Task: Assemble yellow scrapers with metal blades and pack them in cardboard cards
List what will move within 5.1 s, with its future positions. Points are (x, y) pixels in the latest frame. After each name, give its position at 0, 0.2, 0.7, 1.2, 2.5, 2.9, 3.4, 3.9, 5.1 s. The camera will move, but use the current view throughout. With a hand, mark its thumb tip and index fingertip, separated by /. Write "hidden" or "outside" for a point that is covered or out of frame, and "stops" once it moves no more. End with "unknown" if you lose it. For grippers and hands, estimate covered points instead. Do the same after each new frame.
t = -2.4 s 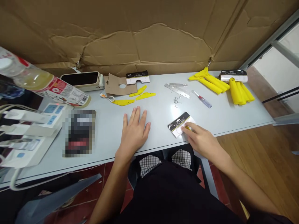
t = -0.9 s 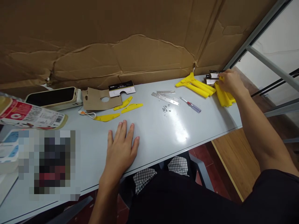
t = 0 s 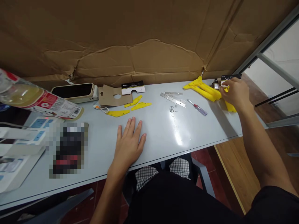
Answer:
yellow scraper handle: (207, 89) (207, 89) (203, 86) (167, 100) (159, 128) stops
left hand: (144, 134)/(142, 122) (144, 134)/(141, 122) (144, 134)/(142, 122) (141, 115)/(137, 103) (152, 117)/(151, 110) (152, 119)/(151, 114) (150, 119)/(150, 112) (122, 102)/(133, 100) (144, 112)/(148, 113)
right hand: (221, 87)/(222, 85) (209, 90)/(209, 89) (203, 87)/(207, 86) (167, 104)/(171, 100) (160, 115)/(162, 111) (160, 122)/(162, 123) (158, 127)/(162, 127) (199, 99)/(188, 96) (182, 115)/(180, 115)

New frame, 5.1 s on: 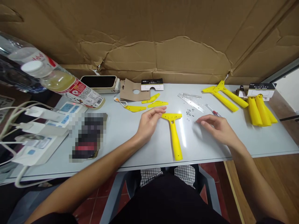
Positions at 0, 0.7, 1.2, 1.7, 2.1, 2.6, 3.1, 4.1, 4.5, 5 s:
metal scraper blade: hidden (193, 103) (193, 102) (172, 101) (173, 107) (171, 112) stops
left hand: (162, 113)/(166, 114) (167, 123)/(168, 114) (164, 120)/(165, 116) (165, 112)/(165, 108) (169, 114)/(170, 111) (169, 116)/(170, 112) (168, 114)/(169, 112) (166, 114)/(166, 117) stops
right hand: (201, 122)/(198, 121) (205, 109)/(201, 106) (204, 107)/(203, 106) (181, 106)/(180, 106) (181, 109)/(182, 108) (178, 113)/(180, 112) (178, 115)/(179, 113) (177, 113)/(178, 114) (180, 114)/(182, 108) (182, 113)/(183, 107)

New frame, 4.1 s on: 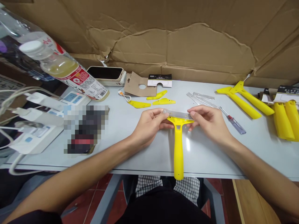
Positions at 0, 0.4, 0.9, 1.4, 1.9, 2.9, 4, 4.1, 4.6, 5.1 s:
yellow scraper handle: (178, 142) (181, 142) (184, 141) (183, 140) (186, 135) (185, 134) (184, 137) stops
metal scraper blade: (178, 114) (180, 115) (181, 114) (181, 113) (184, 109) (184, 108) (185, 109) (186, 109) (184, 109) (182, 110)
yellow blade clamp plate: (164, 101) (164, 101) (164, 101) (164, 101) (163, 102) (166, 95) (181, 114) (181, 114) (181, 114) (175, 120)
left hand: (173, 113)/(172, 117) (174, 115)/(171, 119) (173, 113)/(172, 118) (172, 113)/(171, 118) (155, 103)/(157, 99) (156, 95)/(162, 91) (170, 115)/(181, 114) (171, 116)/(182, 114) (176, 117)/(175, 110) (174, 120)/(172, 105)
right hand: (186, 114)/(188, 115) (190, 115)/(193, 108) (191, 115)/(194, 107) (190, 114)/(194, 108) (194, 110)/(199, 104) (194, 110)/(198, 103) (194, 111)/(197, 104) stops

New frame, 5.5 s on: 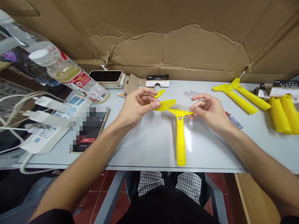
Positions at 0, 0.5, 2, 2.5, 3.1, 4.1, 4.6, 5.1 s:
yellow scraper handle: (180, 133) (177, 138) (182, 134) (177, 128) (180, 129) (198, 121) (197, 123) (195, 124)
metal scraper blade: (181, 108) (178, 111) (179, 108) (180, 103) (180, 104) (196, 96) (194, 98) (192, 100)
yellow blade clamp plate: (165, 105) (178, 116) (178, 113) (179, 107) (179, 108) (195, 100) (193, 103) (192, 105)
left hand: (165, 107)/(157, 96) (179, 116)/(171, 112) (171, 109)/(167, 107) (180, 121)/(167, 99) (178, 126)/(181, 122) (190, 118)/(190, 119) (181, 119)/(183, 120) (179, 121)/(181, 121)
right hand: (188, 108)/(193, 101) (184, 115)/(188, 105) (188, 111)/(193, 101) (188, 109)/(195, 101) (189, 109)/(195, 101) (204, 101)/(212, 89) (201, 103)/(208, 91) (201, 104)/(205, 93)

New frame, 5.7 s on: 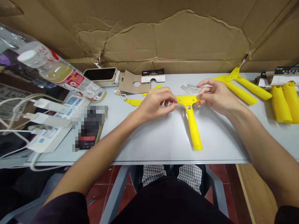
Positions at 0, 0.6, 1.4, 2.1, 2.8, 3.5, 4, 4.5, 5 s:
yellow scraper handle: (192, 119) (191, 121) (189, 122) (189, 121) (175, 111) (173, 113) (173, 114) (173, 116) (161, 120)
metal scraper blade: (187, 95) (186, 96) (185, 97) (185, 97) (184, 89) (183, 90) (183, 93) (189, 92) (175, 94)
yellow blade clamp plate: (187, 100) (186, 102) (185, 103) (185, 102) (182, 94) (182, 95) (182, 98) (187, 97) (174, 100)
small screw: (178, 102) (178, 101) (178, 102) (177, 97) (177, 92) hidden hidden hidden (169, 98)
left hand: (176, 104)/(175, 105) (176, 102)/(177, 102) (177, 103)/(177, 104) (177, 102)/(174, 97) (183, 112)/(179, 90) (181, 110)/(179, 92) (180, 113)/(179, 96) (184, 112)/(186, 102) (174, 114)/(170, 117)
right hand: (194, 99)/(199, 87) (191, 100)/(197, 88) (190, 102)/(196, 89) (191, 100)/(197, 88) (189, 98)/(197, 90) (188, 100)/(195, 91) (186, 102)/(194, 93) (193, 82)/(196, 90) (203, 84)/(209, 85)

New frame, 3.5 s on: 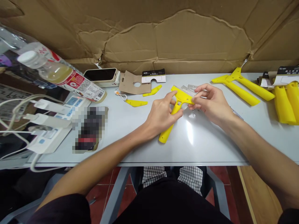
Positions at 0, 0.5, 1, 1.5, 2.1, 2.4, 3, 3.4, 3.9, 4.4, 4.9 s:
yellow scraper handle: (174, 113) (173, 115) (173, 117) (161, 121) (160, 126) (160, 127) (162, 131) (162, 129) (162, 129) (161, 129) (158, 123)
metal scraper blade: (184, 90) (184, 93) (190, 92) (176, 95) (176, 99) (177, 100) (178, 103) (178, 103) (178, 103) (176, 102) (172, 95)
yellow blade clamp plate: (183, 96) (183, 99) (188, 97) (175, 101) (175, 105) (176, 106) (176, 109) (177, 109) (176, 109) (175, 108) (171, 101)
small screw: hidden hidden hidden (169, 99) (169, 103) (170, 104) (172, 108) (171, 107) (171, 107) (170, 106) (165, 99)
small screw: hidden hidden hidden hidden hidden (193, 105) (185, 116) (184, 114) (183, 111) (181, 108) (179, 104)
left hand: (181, 111)/(180, 93) (181, 113)/(180, 97) (185, 113)/(187, 103) (175, 115)/(170, 118) (171, 120)/(169, 124) (174, 121)/(169, 125) (178, 125)/(175, 126) (175, 124)/(173, 126) (175, 125)/(172, 127) (174, 123)/(170, 126) (168, 116)/(166, 120)
right hand: (189, 100)/(196, 92) (187, 103)/(195, 93) (195, 82)/(198, 91) (204, 84)/(211, 86) (202, 109)/(196, 114) (195, 104)/(197, 106) (189, 114)/(179, 106) (185, 113)/(185, 101) (180, 117)/(186, 101) (180, 116)/(186, 102) (216, 110)/(221, 103)

